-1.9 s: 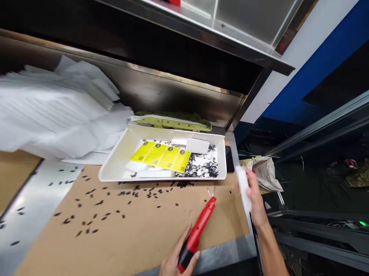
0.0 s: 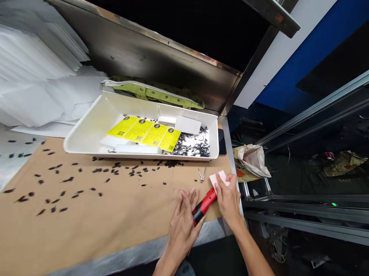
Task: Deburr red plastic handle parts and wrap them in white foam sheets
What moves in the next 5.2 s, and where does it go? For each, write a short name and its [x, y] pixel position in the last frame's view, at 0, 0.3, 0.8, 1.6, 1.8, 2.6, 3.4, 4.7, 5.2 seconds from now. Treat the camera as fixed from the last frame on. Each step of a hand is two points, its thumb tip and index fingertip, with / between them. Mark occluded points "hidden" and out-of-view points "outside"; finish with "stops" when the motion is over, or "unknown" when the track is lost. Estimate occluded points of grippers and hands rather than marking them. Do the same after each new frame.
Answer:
red and black plastic handle: [207, 202] [208, 199] [206, 204] [207, 203] [210, 200] [215, 197] [215, 195] [217, 201] [213, 206]
white sponge pad: [220, 181] [223, 178] [216, 195] [215, 193] [224, 178] [226, 189] [224, 181] [231, 188] [235, 196]
left hand: [201, 214]/[186, 195] [202, 212]/[188, 191] [202, 212]/[189, 191] [203, 214]/[194, 194] [203, 214]/[196, 194] [213, 198]/[214, 195] [211, 197]/[213, 195] [209, 203]/[216, 200] [208, 208]/[217, 205]
right hand: [214, 196]/[211, 183] [218, 192]/[218, 179] [216, 195]/[218, 180] [217, 191]/[218, 177] [224, 181]/[223, 170] [226, 192]/[223, 179] [225, 193]/[221, 181] [232, 195]/[226, 185] [232, 195]/[227, 185]

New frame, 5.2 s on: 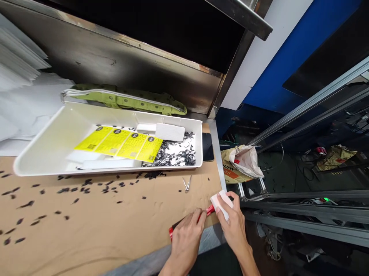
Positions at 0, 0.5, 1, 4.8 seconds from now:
white sponge pad: [222, 204] [220, 194] [219, 195] hidden
left hand: [193, 219]/[204, 215] [196, 216]/[204, 212] [195, 216]/[203, 208] unknown
right hand: [220, 204]/[215, 192] [219, 201]/[214, 192] [218, 205]/[213, 195] outside

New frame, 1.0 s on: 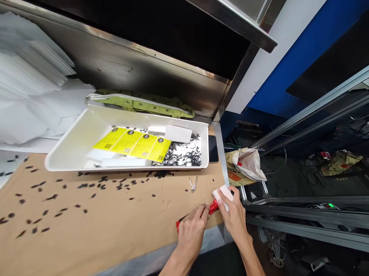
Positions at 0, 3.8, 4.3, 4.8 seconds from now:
red and black plastic handle: [204, 212] hidden [291, 241] [300, 265]
right hand: [223, 206]/[217, 196] outside unknown

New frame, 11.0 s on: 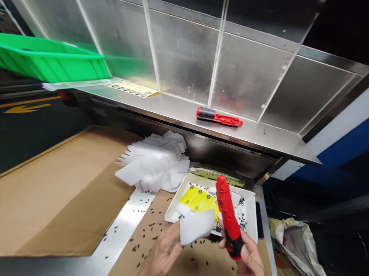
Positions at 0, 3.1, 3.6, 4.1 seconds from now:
white foam sleeve: [197, 227] [225, 233] [230, 231] [230, 233]
left hand: [184, 235]/[194, 229] [222, 231]/[221, 225] [231, 238]/[223, 218] [241, 264]/[246, 255]

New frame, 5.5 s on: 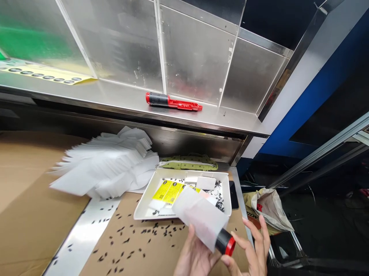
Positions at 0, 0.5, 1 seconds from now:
red and black plastic handle: [208, 225] [210, 232] [212, 237]
white foam sleeve: [200, 216] [204, 221] [206, 230]
left hand: [195, 224]/[213, 219] [209, 228]/[219, 220] [203, 229]/[215, 220]
right hand: [225, 258]/[229, 237] [217, 247]/[220, 236] [213, 247]/[218, 236]

